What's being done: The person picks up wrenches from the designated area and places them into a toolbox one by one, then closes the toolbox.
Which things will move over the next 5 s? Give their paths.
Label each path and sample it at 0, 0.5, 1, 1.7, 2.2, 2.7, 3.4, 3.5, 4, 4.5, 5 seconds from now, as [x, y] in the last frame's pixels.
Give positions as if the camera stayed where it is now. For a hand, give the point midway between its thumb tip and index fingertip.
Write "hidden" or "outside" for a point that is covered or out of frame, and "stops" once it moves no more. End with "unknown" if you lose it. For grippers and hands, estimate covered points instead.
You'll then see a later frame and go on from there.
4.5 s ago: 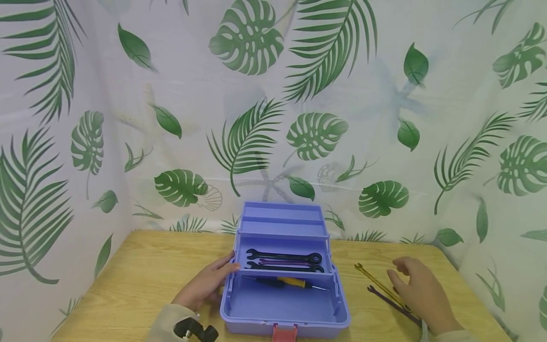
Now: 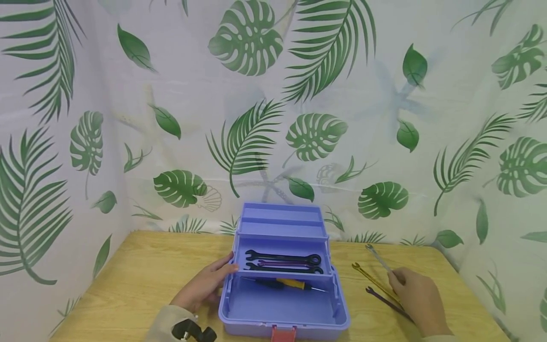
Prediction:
silver wrench: [382, 262] [377, 260] [374, 258] [328, 261] [296, 262] [287, 262] stops
right hand: [387, 267] [384, 264] [381, 261] [344, 261] [313, 256] [308, 257] [350, 255] [360, 256] [373, 257] stops

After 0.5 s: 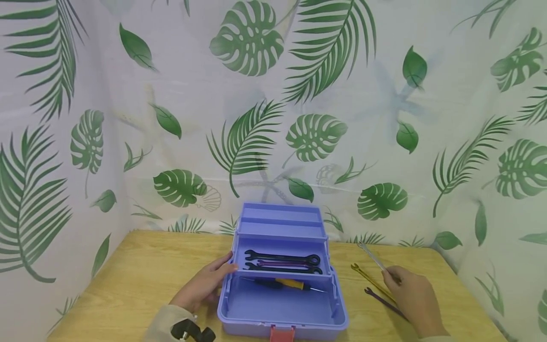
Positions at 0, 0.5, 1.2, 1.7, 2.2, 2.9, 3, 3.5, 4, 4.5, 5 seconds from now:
silver wrench: [376, 260] [373, 258] [328, 261] [295, 262] [286, 262] stops
right hand: [383, 265] [380, 262] [343, 262] [313, 256] [307, 257] [349, 256] [359, 256] [372, 258] [370, 260] stops

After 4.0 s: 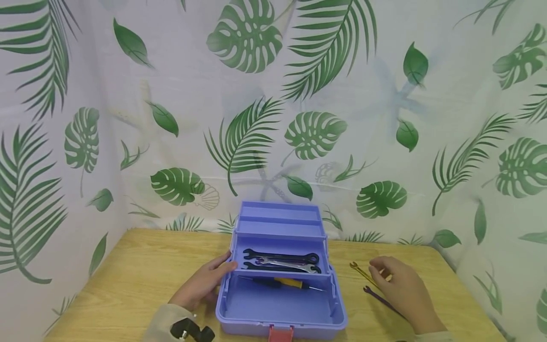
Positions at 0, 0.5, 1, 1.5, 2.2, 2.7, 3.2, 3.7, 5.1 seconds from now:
gold wrench: [368, 276] [368, 276] [368, 276] [368, 276] [368, 276] [369, 279] [368, 278] [373, 277] [356, 265]
right hand: [369, 259] [371, 259] [371, 262] [388, 273] [394, 287] [396, 283] [395, 280] [397, 285] [380, 276]

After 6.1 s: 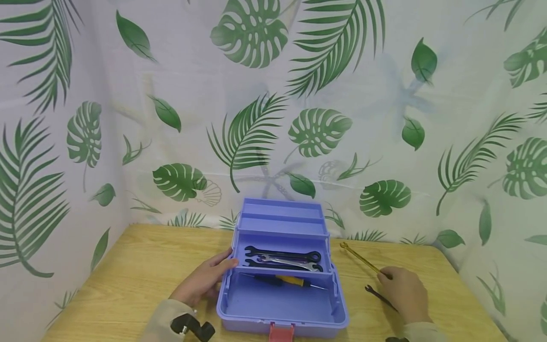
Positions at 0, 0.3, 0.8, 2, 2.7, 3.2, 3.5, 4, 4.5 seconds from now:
gold wrench: [366, 261] [366, 261] [364, 255] [326, 248] [291, 256] [288, 260] stops
right hand: [378, 267] [378, 266] [376, 260] [346, 249] [316, 251] [312, 254] [313, 252] [339, 251] [361, 258]

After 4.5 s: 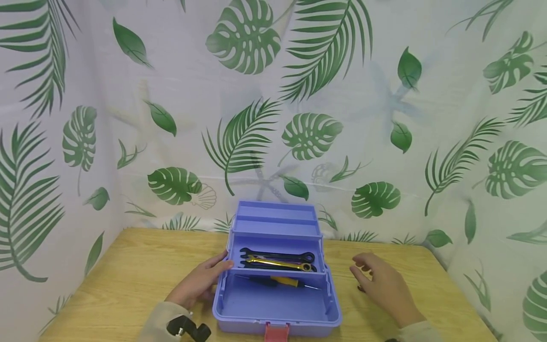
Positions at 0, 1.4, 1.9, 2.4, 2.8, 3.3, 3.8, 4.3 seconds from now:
red wrench: [411, 311] [411, 311] [408, 302] [405, 295] [399, 281] [392, 279] [387, 276] [378, 269]

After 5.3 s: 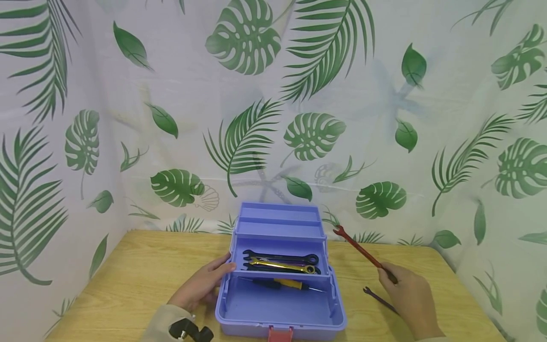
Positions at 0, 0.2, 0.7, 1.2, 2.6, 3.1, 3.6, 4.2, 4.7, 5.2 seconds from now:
red wrench: [365, 254] [361, 253] [346, 253] [317, 259] [282, 267] stops
dark purple wrench: [383, 302] [383, 302] [383, 302] [383, 302] [383, 302] [383, 302] [383, 302] [383, 302] [383, 302] [393, 310]
right hand: [378, 262] [375, 261] [365, 260] [338, 261] [309, 258] [324, 252] [353, 264] [386, 285] [410, 315] [413, 314]

